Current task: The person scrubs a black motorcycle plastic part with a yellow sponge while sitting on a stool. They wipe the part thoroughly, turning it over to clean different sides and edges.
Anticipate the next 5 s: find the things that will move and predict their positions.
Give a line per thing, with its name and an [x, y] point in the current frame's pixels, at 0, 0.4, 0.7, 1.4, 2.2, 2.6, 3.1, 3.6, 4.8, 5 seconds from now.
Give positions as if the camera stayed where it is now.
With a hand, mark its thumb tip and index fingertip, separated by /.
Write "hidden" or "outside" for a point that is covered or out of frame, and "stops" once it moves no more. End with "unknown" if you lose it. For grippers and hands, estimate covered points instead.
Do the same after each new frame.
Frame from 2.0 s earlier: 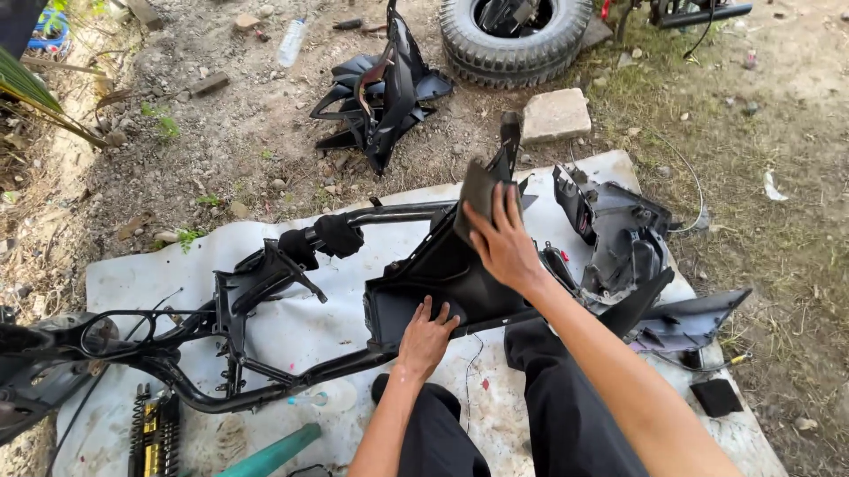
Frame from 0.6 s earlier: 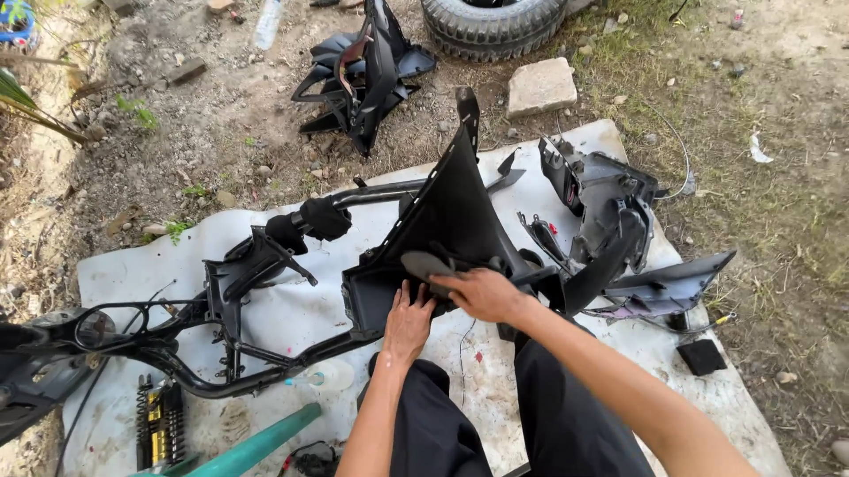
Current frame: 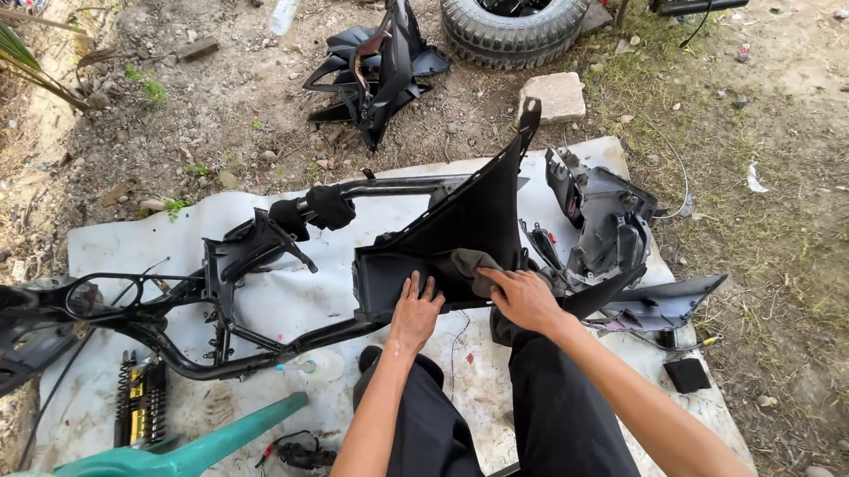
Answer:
black plastic motorcycle body panel: [471, 232] [471, 207] [461, 228] [472, 211] [478, 236] [502, 235] [464, 233] stops
yellow sponge with grey cloth: [475, 269] [414, 232] [445, 264] [409, 231] [377, 255] [406, 262] [458, 271] [452, 263] [432, 273] [465, 273]
left hand: [431, 307]/[442, 292] [433, 309]/[441, 295] [433, 308]/[440, 299] [437, 309]/[443, 297] [422, 320]/[426, 298] [425, 325]/[429, 305] [417, 322]/[418, 302] [403, 307]/[402, 294] [406, 314]/[409, 296] [405, 314]/[410, 295]
right hand: [493, 290]/[482, 267] [456, 260]/[426, 246] [483, 276]/[457, 271] [440, 253]/[418, 235] [403, 274]/[379, 264] [439, 279]/[416, 273] [498, 282]/[467, 272] [488, 282]/[461, 269] [455, 284]/[451, 269] [495, 274]/[480, 263]

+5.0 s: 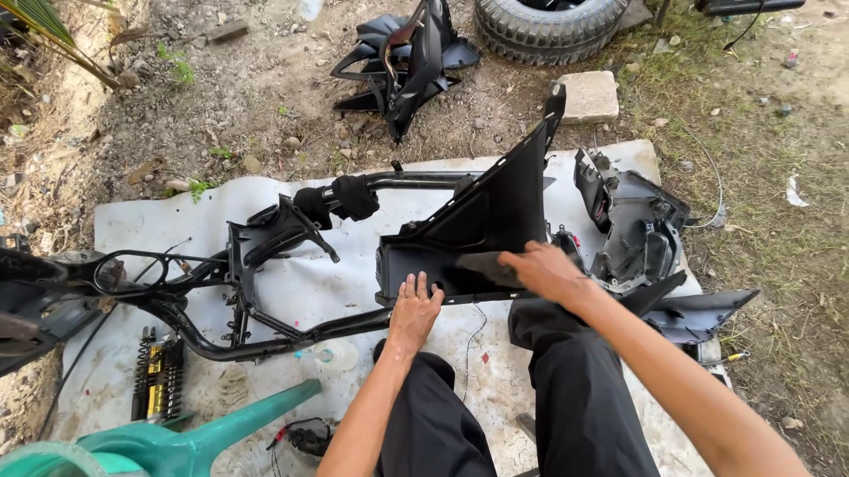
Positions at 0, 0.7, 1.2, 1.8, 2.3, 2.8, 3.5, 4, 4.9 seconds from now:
black plastic motorcycle body panel: [488, 225] [488, 210] [490, 220] [467, 254] [494, 220] [494, 228] [490, 217] [502, 230] [472, 258]
yellow sponge with grey cloth: [491, 268] [459, 246] [448, 259] [498, 199] [461, 258] [475, 273] [444, 253] [437, 261] [481, 205]
right hand: [522, 271]/[507, 259] [486, 266]/[459, 255] [489, 273]/[465, 254] [515, 213]/[518, 175] [477, 287]/[470, 270] [500, 297]/[494, 286] [475, 277]/[452, 258] [452, 280]/[424, 269] [502, 240]/[476, 219]

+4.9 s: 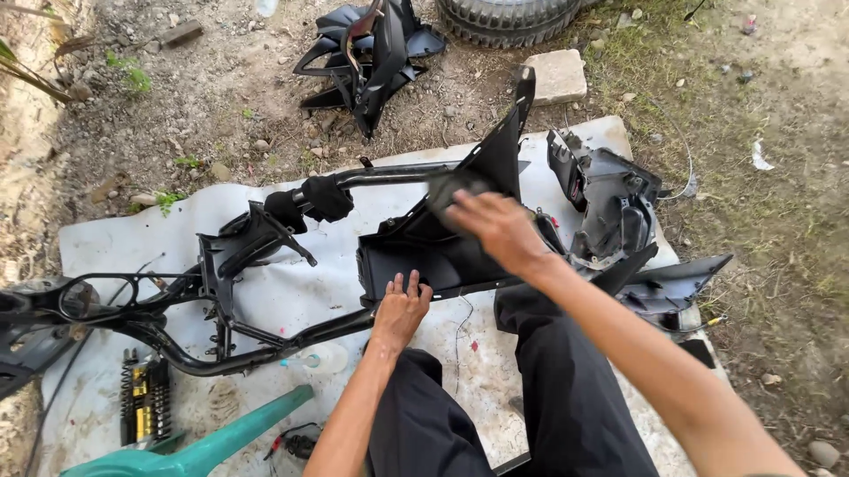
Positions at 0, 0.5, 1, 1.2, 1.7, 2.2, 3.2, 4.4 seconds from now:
black plastic motorcycle body panel: [454, 249] [459, 201] [449, 228] [477, 205] [490, 207] [487, 232] [513, 215] [455, 219]
yellow sponge with grey cloth: [455, 196] [462, 225] [495, 201] [449, 235] [458, 240] [566, 225] [459, 230] [507, 222]
left hand: [415, 301]/[418, 288] [417, 302]/[420, 287] [417, 304]/[420, 291] [418, 303]/[419, 291] [420, 306]/[425, 291] [427, 310]/[432, 291] [448, 302]/[449, 287] [418, 296]/[447, 271]
right hand: [481, 231]/[452, 212] [493, 247]/[469, 240] [489, 229]/[473, 203] [448, 265]/[422, 251] [477, 273]/[449, 260] [560, 231]/[544, 210] [473, 269]/[448, 249] [494, 262]/[494, 234]

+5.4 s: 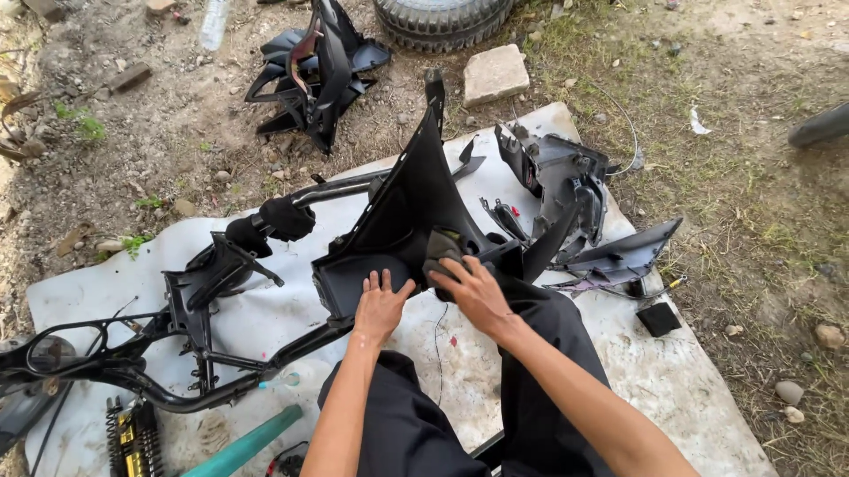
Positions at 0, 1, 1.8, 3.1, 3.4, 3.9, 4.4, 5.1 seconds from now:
yellow sponge with grey cloth: [443, 254] [507, 232] [463, 248] [447, 251] [484, 245] [484, 233] [433, 256] [499, 243]
right hand: [460, 290]/[435, 272] [492, 246]/[490, 231] [447, 276]/[440, 264] [433, 278]/[427, 266] [479, 251]/[477, 238] [476, 254]/[471, 241] [427, 286]/[417, 270] [501, 235]/[501, 227]

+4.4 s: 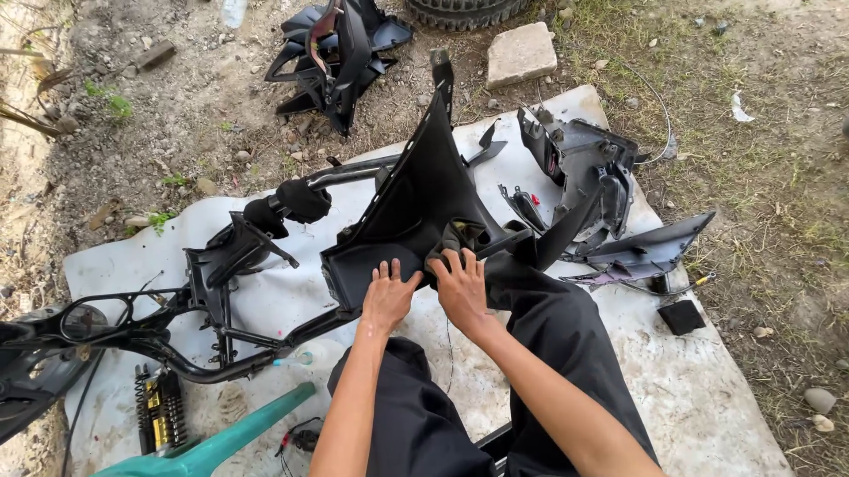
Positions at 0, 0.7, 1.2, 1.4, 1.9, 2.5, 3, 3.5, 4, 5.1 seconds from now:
black plastic motorcycle body panel: [422, 212] [432, 217] [424, 216] [423, 213] [420, 224] [418, 214] [429, 205] [436, 200] [433, 216] [433, 209]
yellow sponge with grey cloth: [451, 245] [520, 234] [470, 242] [460, 245] [449, 197] [445, 218] [376, 248] [454, 236] [510, 235] [491, 236]
left hand: [404, 285]/[420, 271] [405, 288]/[420, 276] [406, 288]/[421, 278] [405, 287]/[420, 275] [405, 290]/[424, 277] [407, 289]/[415, 274] [385, 295]/[381, 274] [381, 288]/[391, 287] [390, 297]/[396, 295] [374, 282]/[388, 263]
right hand: [443, 276]/[433, 259] [522, 226]/[523, 217] [459, 271]/[451, 254] [454, 276]/[440, 259] [454, 198]/[454, 180] [459, 250]/[443, 250] [377, 262]/[358, 250] [464, 255]/[443, 261] [513, 224]/[512, 210] [503, 264]/[479, 240]

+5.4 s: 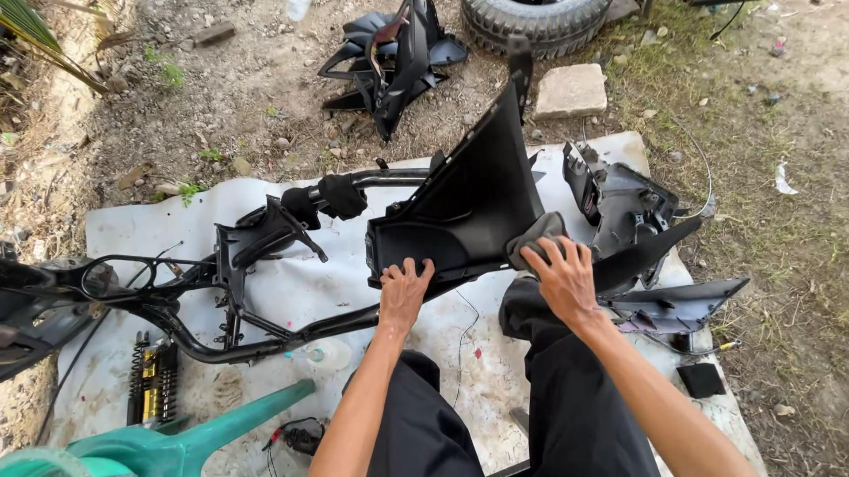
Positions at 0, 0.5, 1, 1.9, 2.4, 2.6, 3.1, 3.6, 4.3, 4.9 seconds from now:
black plastic motorcycle body panel: [480, 212] [463, 160] [458, 155] [456, 155] [456, 165] [456, 163] [456, 174] [455, 171] [455, 184] [442, 188]
yellow sponge with grey cloth: [535, 241] [517, 183] [513, 180] [513, 178] [527, 171] [525, 171] [511, 163] [523, 141] [514, 157] [515, 158]
left hand: [400, 282]/[420, 262] [399, 235]/[404, 218] [404, 229]/[404, 213] [413, 238]/[422, 217] [415, 246]/[423, 229] [419, 255]/[426, 232] [438, 262]/[440, 238] [446, 254]/[444, 227] [433, 258]/[442, 231] [446, 260]/[443, 235]
right hand: [545, 271]/[524, 248] [534, 194]/[513, 177] [531, 192]/[510, 171] [532, 194]/[515, 171] [540, 178]/[533, 152] [539, 176]/[532, 152] [526, 170]/[513, 146] [538, 161]/[531, 130] [534, 170]/[525, 141] [533, 171]/[523, 143]

